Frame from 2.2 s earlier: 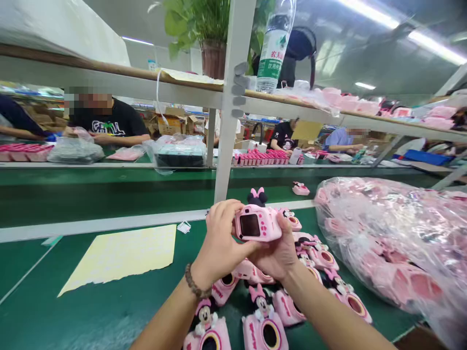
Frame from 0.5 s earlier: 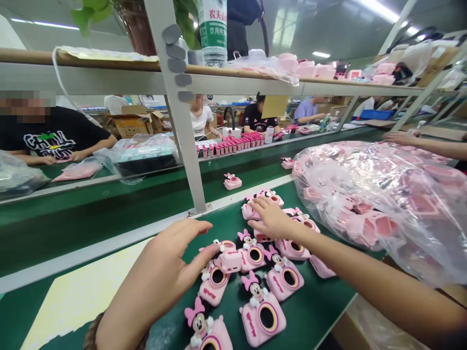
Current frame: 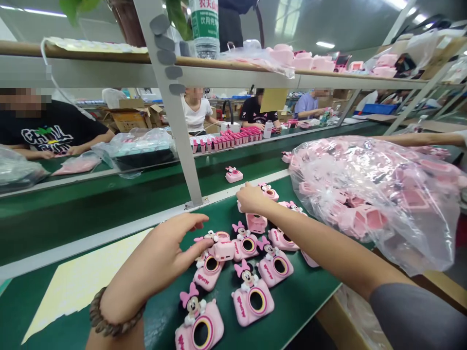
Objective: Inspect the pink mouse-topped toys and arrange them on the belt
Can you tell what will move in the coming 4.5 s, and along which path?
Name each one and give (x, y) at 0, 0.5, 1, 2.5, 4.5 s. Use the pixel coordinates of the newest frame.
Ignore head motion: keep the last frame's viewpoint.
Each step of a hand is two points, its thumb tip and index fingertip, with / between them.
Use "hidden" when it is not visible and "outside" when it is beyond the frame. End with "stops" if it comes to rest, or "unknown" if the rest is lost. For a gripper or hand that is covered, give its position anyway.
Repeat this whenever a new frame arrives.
pink mouse-topped case: hidden hidden (255, 222) (247, 213) (237, 255)
pink mouse-topped case: (223, 248) (221, 252) (218, 255) (188, 229) (188, 229)
pink mouse-topped case: (244, 204) (215, 211) (223, 214) stops
left hand: (211, 240)/(208, 221) (217, 252)/(214, 242) (212, 232)/(217, 223) (238, 236)/(234, 211) (233, 282)/(233, 244)
right hand: (242, 207)/(240, 203) (210, 224)/(205, 222) (234, 247)/(222, 224) (262, 216)/(259, 200) (228, 242)/(229, 243)

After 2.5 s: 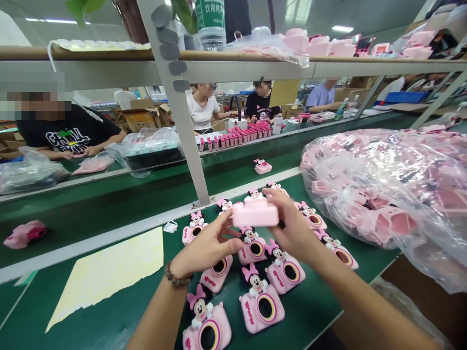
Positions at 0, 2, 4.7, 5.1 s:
pink mouse-topped case: (255, 214) (245, 257) (220, 232) (221, 232)
left hand: (246, 240)/(241, 212) (241, 287)/(241, 246) (226, 246)/(222, 219) (228, 245)/(221, 218)
right hand: (272, 218)/(268, 200) (236, 243)/(237, 243) (266, 193)/(269, 202) (293, 170)/(279, 186)

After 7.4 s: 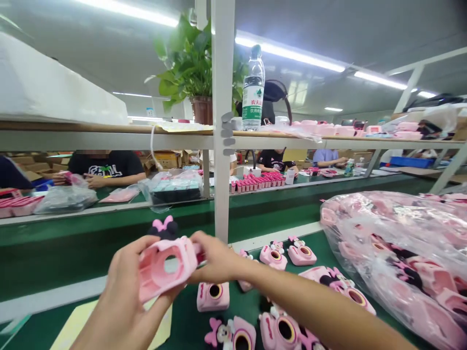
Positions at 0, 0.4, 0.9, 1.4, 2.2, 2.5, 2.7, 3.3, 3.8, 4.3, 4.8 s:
pink toy camera body: (197, 253) outside (307, 338) (322, 333) (300, 312) (292, 307) (300, 315) (303, 313) (292, 322) (291, 320) (280, 298)
pink mouse-topped case: (166, 265) (245, 285) (255, 294) (269, 291) (285, 283) (279, 278) (288, 286) (288, 287) (282, 286) (288, 291) (277, 279)
left hand: (176, 269)/(156, 239) (249, 310)/(248, 265) (269, 324)/(267, 284) (261, 312)/(265, 281) (305, 339)/(268, 261) (304, 335)/(264, 260) outside/(275, 269) (309, 347)/(269, 264) (304, 349)/(266, 262) (306, 340)/(274, 270) (289, 316)/(265, 265)
right hand: (184, 282)/(188, 247) outside/(297, 270) (321, 349)/(271, 269) outside/(266, 277) (298, 315)/(287, 276) (294, 303)/(294, 288) (298, 312)/(303, 299) (300, 313)/(298, 300) (293, 319)/(291, 277) (300, 321)/(297, 298) (284, 297)/(283, 286)

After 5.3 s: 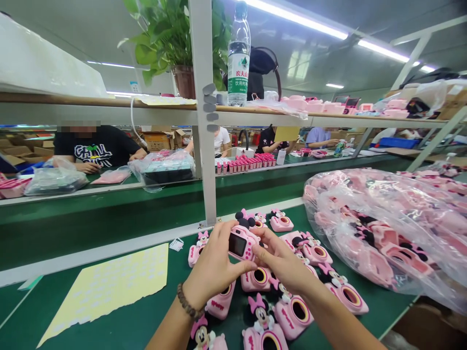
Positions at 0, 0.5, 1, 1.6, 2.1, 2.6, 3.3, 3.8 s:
pink toy camera body: (242, 244) (246, 247) (252, 244) (253, 244) (251, 247) (259, 239) (237, 208) (231, 199)
pink mouse-topped case: (247, 238) (248, 239) (247, 242) (253, 239) (251, 241) (260, 233) (237, 206) (231, 198)
left hand: (253, 265)/(239, 226) (242, 261)/(246, 229) (249, 259)/(245, 226) (254, 257)/(251, 231) (250, 260)/(249, 226) (256, 257)/(251, 222) (253, 263)/(251, 240) (227, 251)/(230, 233)
right hand: (253, 243)/(250, 235) (259, 239)/(255, 231) (252, 260)/(251, 231) (254, 259)/(256, 233) (254, 261)/(250, 230) (283, 230)/(265, 218) unknown

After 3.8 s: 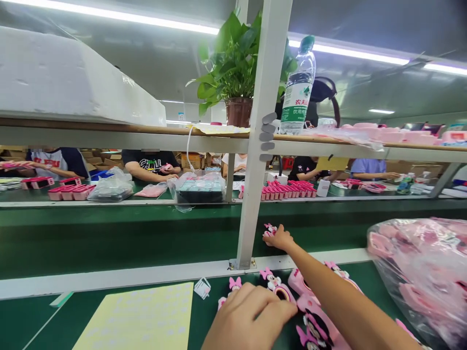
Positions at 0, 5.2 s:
pink toy camera body: (270, 235) (332, 266)
pink mouse-topped case: (270, 233) (332, 265)
right hand: (268, 236)/(275, 231) outside

